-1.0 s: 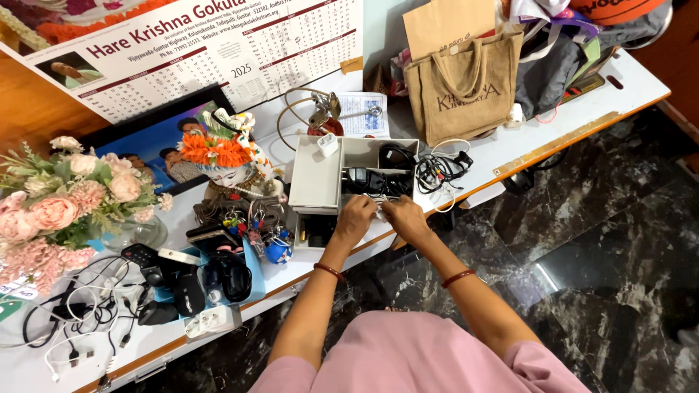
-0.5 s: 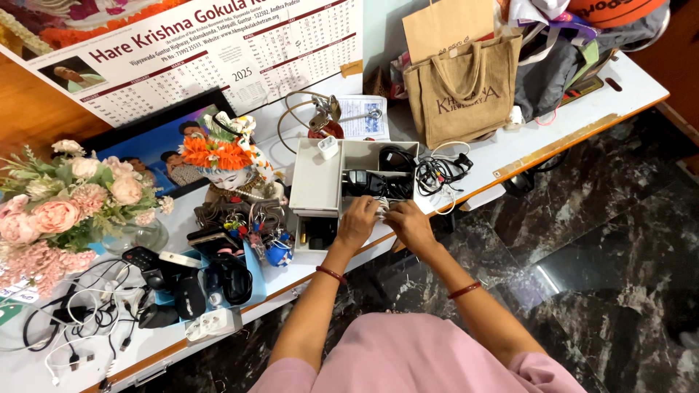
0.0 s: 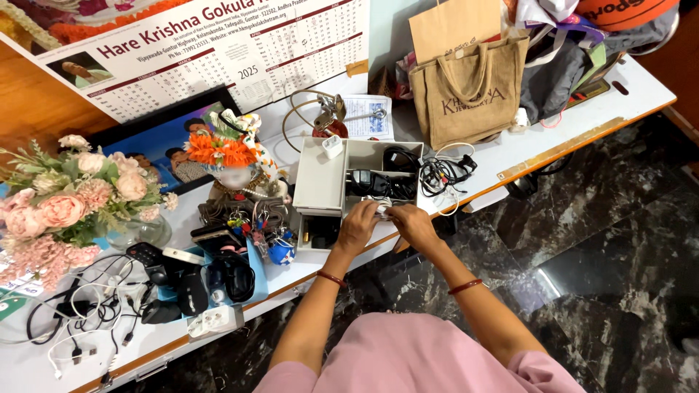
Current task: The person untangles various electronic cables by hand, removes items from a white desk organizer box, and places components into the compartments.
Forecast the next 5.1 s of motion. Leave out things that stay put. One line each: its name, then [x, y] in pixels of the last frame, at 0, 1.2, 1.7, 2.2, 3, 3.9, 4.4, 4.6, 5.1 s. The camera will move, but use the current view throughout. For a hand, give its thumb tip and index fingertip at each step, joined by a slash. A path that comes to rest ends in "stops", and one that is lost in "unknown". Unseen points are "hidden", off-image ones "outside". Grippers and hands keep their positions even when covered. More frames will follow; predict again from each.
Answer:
left hand: [378, 218]/[377, 205] [371, 225]/[375, 223] [370, 224]/[374, 221] [371, 232]/[375, 229] [372, 218]/[376, 215] [375, 229]/[379, 222] [368, 231]/[375, 223] [370, 230]/[372, 223] [372, 224]/[366, 225]
right hand: [391, 219]/[390, 212] [393, 216]/[387, 212] [388, 214]/[388, 211] [391, 220]/[389, 217] [387, 220]/[388, 218] [398, 222]/[387, 222] [409, 216]/[402, 212] [402, 230]/[398, 223] [375, 253]/[382, 244]

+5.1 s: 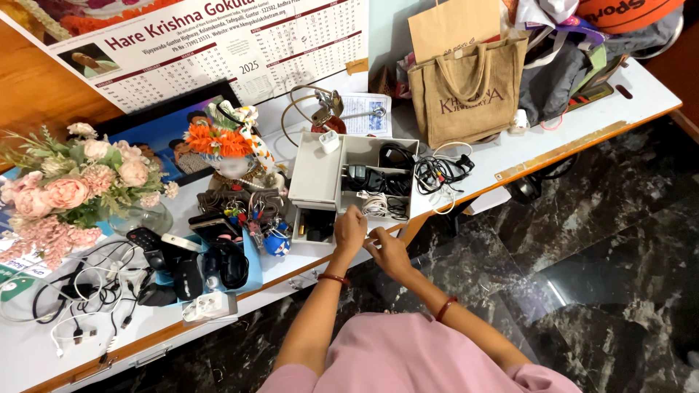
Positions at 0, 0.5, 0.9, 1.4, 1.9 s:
right hand: [365, 244]/[372, 236] [383, 214]/[382, 213] [381, 214]/[380, 214] [385, 221]/[376, 214] [386, 223]/[375, 214]

